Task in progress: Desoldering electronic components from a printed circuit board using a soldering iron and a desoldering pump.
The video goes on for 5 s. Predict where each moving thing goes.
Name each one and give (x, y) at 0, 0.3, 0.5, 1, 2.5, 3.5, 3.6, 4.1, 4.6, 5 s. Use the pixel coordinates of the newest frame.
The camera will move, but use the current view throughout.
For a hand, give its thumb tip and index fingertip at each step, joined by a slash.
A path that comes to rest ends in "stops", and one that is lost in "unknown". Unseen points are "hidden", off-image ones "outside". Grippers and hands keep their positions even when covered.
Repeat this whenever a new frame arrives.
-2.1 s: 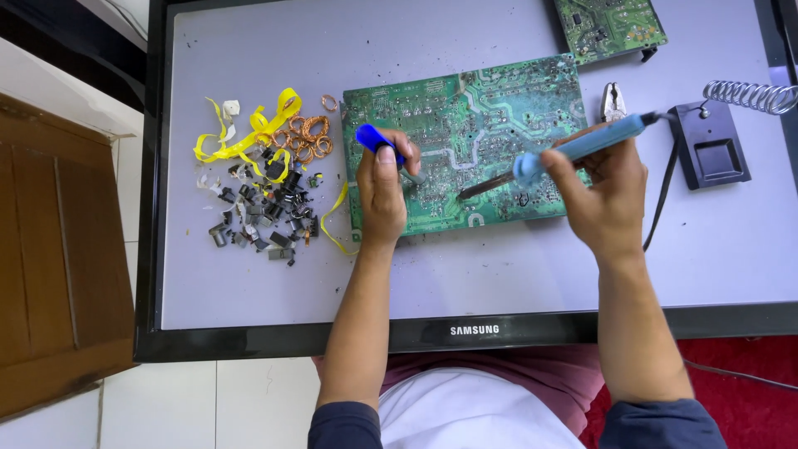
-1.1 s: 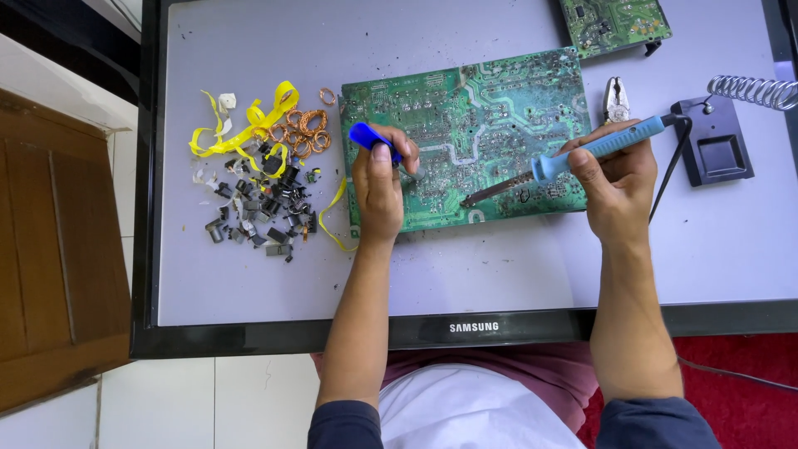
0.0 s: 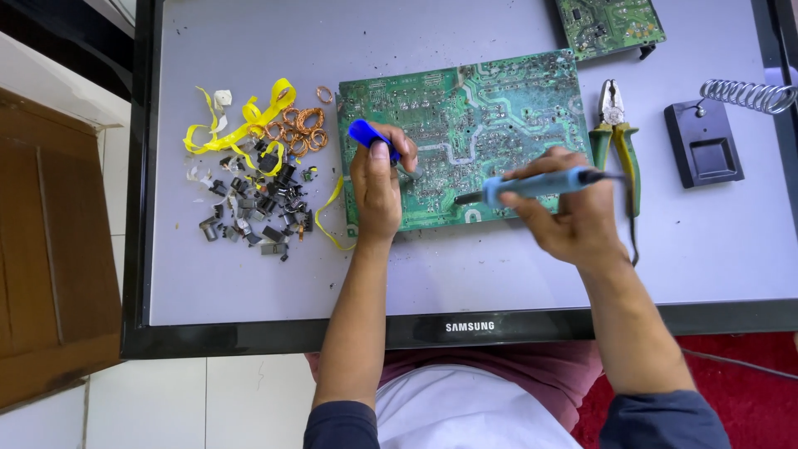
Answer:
light blue soldering iron: (530, 186) (524, 124) (535, 116) (560, 142) (572, 144) (554, 158) (543, 163) stops
blue and silver desoldering pump: (383, 146) (379, 145) (379, 146) (400, 150) (370, 142) (370, 159) (367, 153) (374, 141) stops
left hand: (377, 144)/(405, 153) (374, 144)/(403, 151) (373, 144)/(401, 150) (396, 149)/(420, 145) (389, 136)/(385, 133) (338, 150)/(386, 178) (340, 146)/(384, 169) (366, 138)/(394, 140) stops
right hand: (500, 196)/(521, 176) (506, 120)/(523, 108) (533, 95)/(556, 94) (564, 127)/(577, 126) (587, 132)/(595, 125) (567, 146)/(573, 139) (549, 151)/(557, 143) (548, 149)/(555, 141) (552, 154)/(562, 146) (550, 157)/(559, 148)

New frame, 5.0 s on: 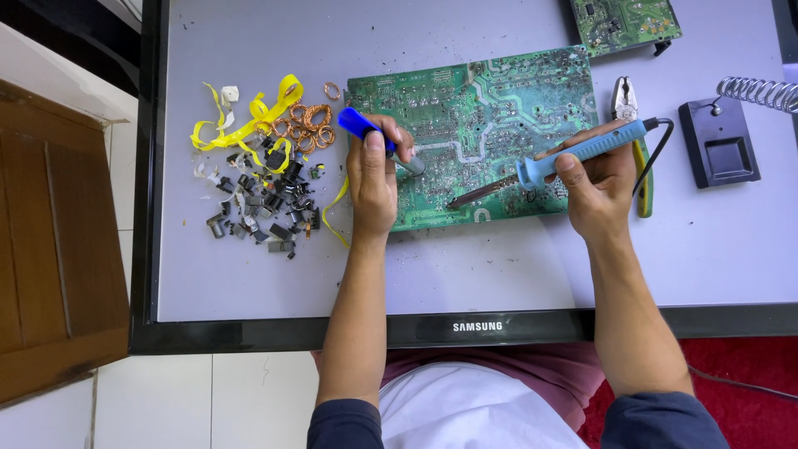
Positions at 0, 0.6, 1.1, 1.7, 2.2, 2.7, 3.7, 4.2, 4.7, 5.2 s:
light blue soldering iron: (552, 163) (540, 178) (555, 150) (553, 151) (554, 156) (553, 157) (562, 169) (556, 169) (569, 163) (563, 172)
left hand: (373, 137)/(398, 139) (367, 136)/(394, 138) (364, 137)/(393, 136) (364, 138)/(392, 138) (370, 137)/(393, 141) (356, 133)/(381, 136) stops
right hand: (562, 155)/(572, 146) (518, 191)/(531, 165) (563, 135)/(566, 131) (563, 135)/(566, 131) (567, 157)/(569, 140) (557, 149)/(568, 143) (566, 161)/(577, 153) (559, 162)/(572, 153) (574, 155)/(591, 147) (565, 166)/(584, 156)

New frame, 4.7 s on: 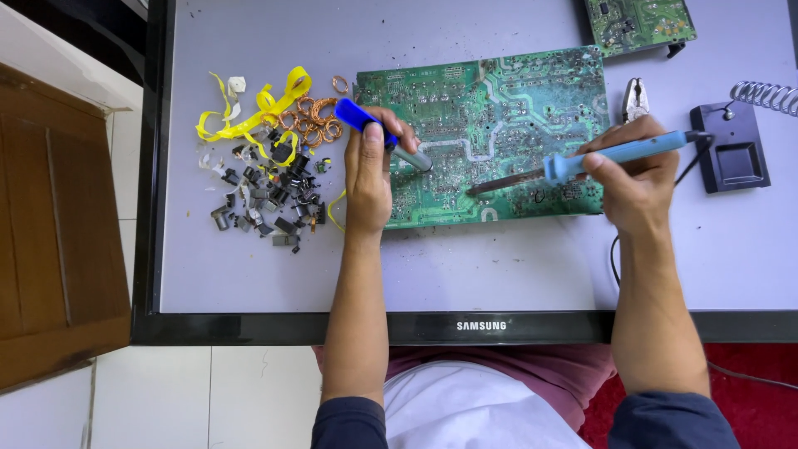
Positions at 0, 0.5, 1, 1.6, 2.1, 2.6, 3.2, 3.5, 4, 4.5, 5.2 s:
light blue soldering iron: (581, 163) (575, 173) (581, 156) (576, 153) (579, 149) (574, 150) (579, 150) (575, 150) (570, 130) (481, 111) (579, 123)
blue and silver desoldering pump: (384, 135) (384, 134) (385, 134) (385, 133) (385, 133) (386, 134) (387, 134) (386, 134) (387, 135) (384, 136) (414, 135)
left hand: (374, 130)/(398, 134) (375, 129)/(398, 132) (376, 129)/(399, 133) (375, 129)/(399, 131) (375, 130)/(399, 133) (376, 130)/(400, 133) (377, 129)/(399, 133) (378, 129)/(400, 132) (379, 129)/(402, 133) (373, 129)/(395, 131) (438, 137)/(430, 126)
right hand: (587, 155)/(604, 148) (577, 166)/(597, 157) (590, 151)/(608, 145) (587, 143)/(599, 140) (589, 141)/(606, 139) (584, 142)/(598, 139) (593, 142)/(607, 137) (586, 141)/(603, 137) (568, 111)/(598, 121) (458, 120)/(485, 117) (578, 111)/(597, 108)

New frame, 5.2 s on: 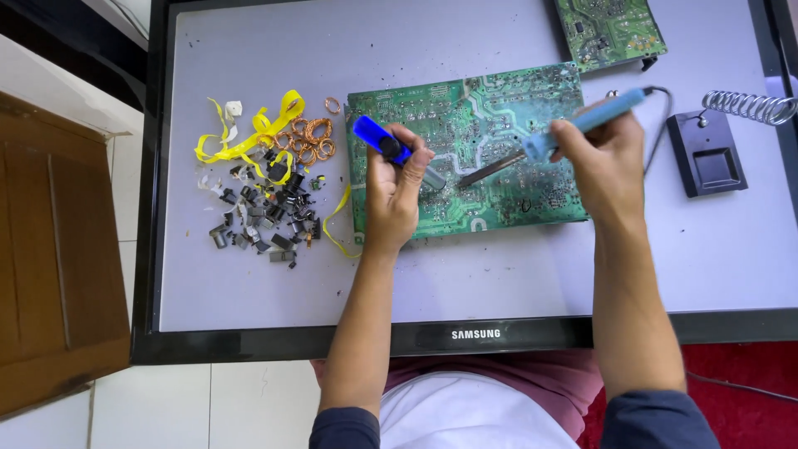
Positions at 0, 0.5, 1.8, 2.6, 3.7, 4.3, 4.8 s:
light blue soldering iron: (557, 136) (577, 147) (550, 155) (558, 152) stops
blue and silver desoldering pump: (399, 152) (421, 157) (385, 177) (409, 157) (382, 159) stops
left hand: (421, 154)/(414, 143) (445, 164)/(440, 156) (355, 171)/(403, 195) (411, 158)/(435, 164) (377, 154)/(401, 157) (366, 153)/(392, 156) (365, 153)/(394, 154)
right hand: (555, 125)/(573, 121) (584, 131)/(594, 142) (547, 151)/(559, 144) (566, 141)/(574, 140) (563, 135)/(570, 135) stops

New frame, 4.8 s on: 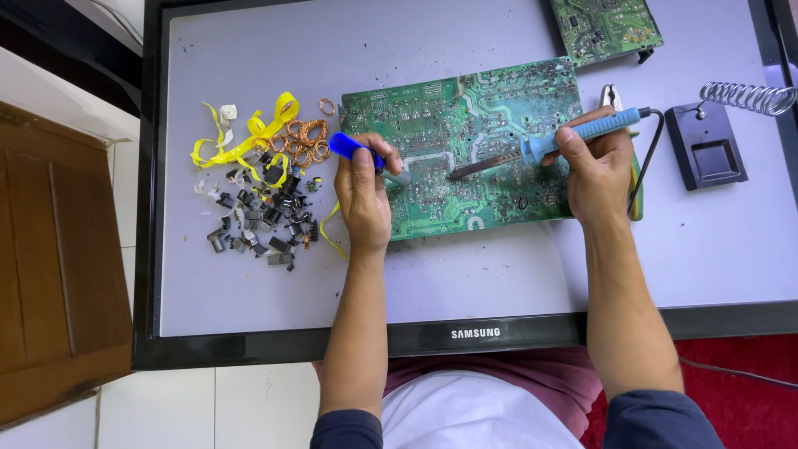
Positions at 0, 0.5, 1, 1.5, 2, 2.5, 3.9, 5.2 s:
light blue soldering iron: (550, 143) (549, 141) (519, 134) (443, 98) (497, 150) (573, 135) (543, 144) (550, 164)
blue and silver desoldering pump: (370, 158) (370, 158) (366, 158) (355, 156) (351, 151) (394, 140) (359, 151) (359, 154)
left hand: (358, 153)/(387, 154) (358, 152)/(385, 153) (354, 151)/(382, 151) (340, 148)/(365, 149) (361, 146)/(356, 134) (411, 137)/(406, 123) (373, 142)/(368, 132) (373, 146)/(371, 139)
right hand: (562, 127)/(568, 129) (563, 126)/(569, 128) (495, 145)/(507, 133) (427, 110)/(459, 100) (481, 170)/(479, 159) (575, 126)/(582, 127) (551, 124)/(558, 134) (558, 187)/(569, 172)

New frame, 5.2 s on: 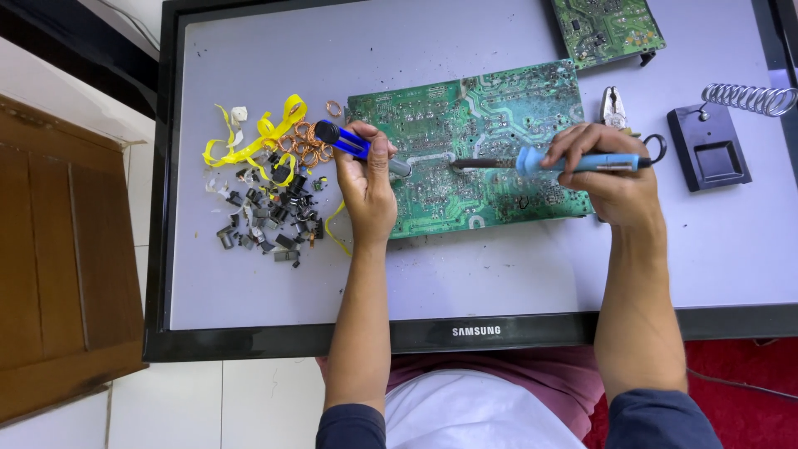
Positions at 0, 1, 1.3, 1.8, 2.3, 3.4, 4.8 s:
light blue soldering iron: (551, 161) (576, 158) (575, 144) (570, 138) (576, 139) (566, 139) (562, 139)
right hand: (559, 184)/(570, 169) (595, 171)/(601, 157) (581, 132)/(602, 124) (578, 120)/(596, 120) (587, 120)/(603, 119) (577, 119)/(590, 119) (572, 121)/(589, 119)

